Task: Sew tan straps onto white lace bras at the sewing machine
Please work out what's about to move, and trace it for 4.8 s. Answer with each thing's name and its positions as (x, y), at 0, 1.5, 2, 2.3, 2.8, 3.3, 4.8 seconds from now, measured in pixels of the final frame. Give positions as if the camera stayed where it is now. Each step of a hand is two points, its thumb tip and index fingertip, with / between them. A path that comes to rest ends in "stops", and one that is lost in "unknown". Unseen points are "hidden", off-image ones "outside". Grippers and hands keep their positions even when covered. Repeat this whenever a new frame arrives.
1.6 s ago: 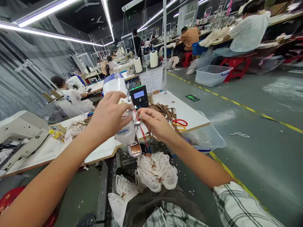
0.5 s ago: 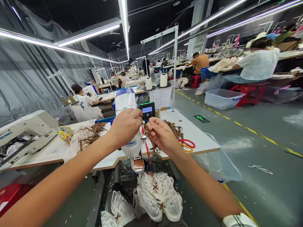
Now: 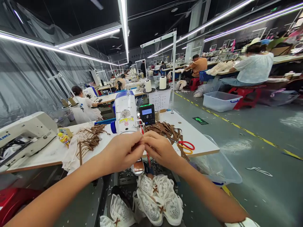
black thread snips on a red cord: (151, 170) hidden (151, 157) (169, 166) (209, 186) (150, 177) (145, 162)
left hand: (141, 146)/(139, 153) (163, 193)/(172, 182) (142, 170)/(143, 169) (142, 170)/(144, 169) (143, 169)/(144, 167) (145, 169)/(146, 168) (138, 158)/(136, 162)
right hand: (142, 145)/(139, 148) (146, 146)/(147, 153) (153, 155)/(150, 155) unknown

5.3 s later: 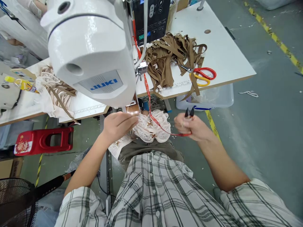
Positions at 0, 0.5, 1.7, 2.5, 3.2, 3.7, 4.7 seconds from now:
black thread snips on a red cord: (189, 116) (142, 122) hidden hidden (150, 104) stops
white lace bra: (151, 127) (151, 127) (151, 127) (151, 127) (151, 127) (170, 119) (170, 154)
left hand: (136, 122)/(138, 121) (137, 119)/(138, 121) (127, 107)/(128, 113) (130, 106)/(127, 107) (147, 138)/(148, 136) (167, 129)/(163, 122) (143, 131)/(145, 130)
right hand: (176, 122)/(180, 125) (145, 118)/(145, 128) (170, 118)/(171, 112) (135, 103)/(132, 106) (169, 113)/(168, 111) (168, 115)/(167, 118) (168, 119)/(165, 117)

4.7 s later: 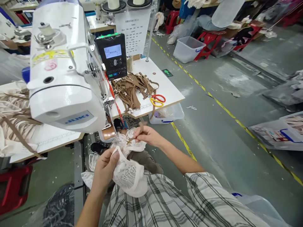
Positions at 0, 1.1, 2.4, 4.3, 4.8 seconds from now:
white lace bra: (129, 165) (127, 162) (106, 161) (90, 140) (92, 139)
tan strap: (135, 134) (140, 137) (122, 145) hidden hidden
left hand: (118, 153)/(121, 151) (119, 155)/(117, 165) (118, 156)/(119, 164) (104, 137)/(108, 134) (104, 137)/(108, 135)
right hand: (137, 138)/(135, 136) (144, 127)/(149, 123) (118, 150)/(116, 151) unknown

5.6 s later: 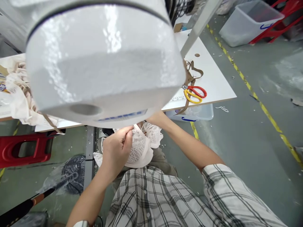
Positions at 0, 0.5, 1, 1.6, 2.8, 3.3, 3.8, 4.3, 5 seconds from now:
white lace bra: (141, 144) (140, 146) (141, 144) (144, 143) (145, 138) (147, 137) (148, 138) (139, 138) (133, 139)
left hand: (129, 132)/(133, 127) (127, 133)/(131, 128) (125, 135)/(129, 130) (127, 140)/(131, 132) (140, 139)/(136, 125) (139, 138)/(136, 124) (139, 140)/(136, 128) (128, 135)/(123, 126) (115, 131)/(120, 134)

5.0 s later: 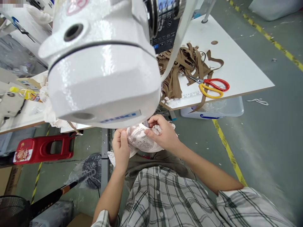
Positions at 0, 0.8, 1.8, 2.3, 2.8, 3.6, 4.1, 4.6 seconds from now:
white lace bra: (141, 138) (172, 156) (166, 158) (218, 190) (174, 139) (144, 146) (173, 177) (166, 152)
left hand: (123, 131)/(129, 134) (149, 142)/(161, 145) unknown
right hand: (145, 131)/(149, 125) (163, 153)/(160, 153) (162, 200)/(152, 185) (234, 168)/(195, 127) unknown

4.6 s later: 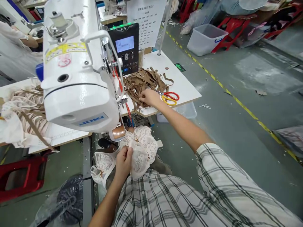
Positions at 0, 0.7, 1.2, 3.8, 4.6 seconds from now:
white lace bra: (141, 151) (137, 146) (131, 158) (124, 144) (124, 141)
tan strap: (141, 98) (147, 158) (141, 139) (125, 127) (126, 127)
left hand: (132, 147)/(131, 155) (145, 167)/(145, 167) (137, 150)/(145, 158) (116, 136)/(120, 134) (111, 139)/(114, 136)
right hand: (139, 97)/(143, 98) (141, 159)/(134, 156) (138, 138)/(131, 147) (118, 117)/(120, 119) (117, 118)/(117, 118)

